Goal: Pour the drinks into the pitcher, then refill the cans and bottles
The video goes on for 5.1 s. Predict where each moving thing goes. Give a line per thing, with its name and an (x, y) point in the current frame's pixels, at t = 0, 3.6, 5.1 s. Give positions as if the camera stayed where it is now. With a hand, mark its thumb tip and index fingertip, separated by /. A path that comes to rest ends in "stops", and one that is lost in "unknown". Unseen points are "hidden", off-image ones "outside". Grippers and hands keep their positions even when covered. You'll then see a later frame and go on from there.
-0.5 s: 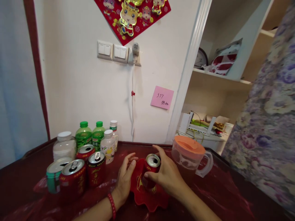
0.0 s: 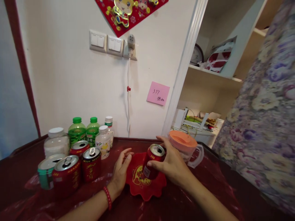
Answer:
red drink can: (154, 161) (237, 180) (237, 180)
red drink can: (67, 176) (117, 166) (141, 163)
left hand: (130, 153)/(130, 150) (121, 171)/(118, 147) (146, 168)/(141, 149)

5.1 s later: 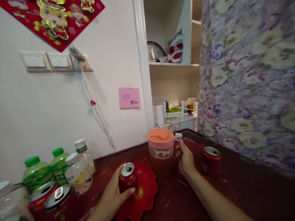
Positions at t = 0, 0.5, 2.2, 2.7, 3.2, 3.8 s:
red drink can: (129, 180) (129, 179) (132, 183) stops
clear pitcher with orange lid: (161, 145) (163, 149) hidden hidden (157, 171) (154, 172)
left hand: (133, 185)/(126, 164) (133, 185)/(127, 163) (137, 200)/(131, 170) (137, 200)/(131, 170) stops

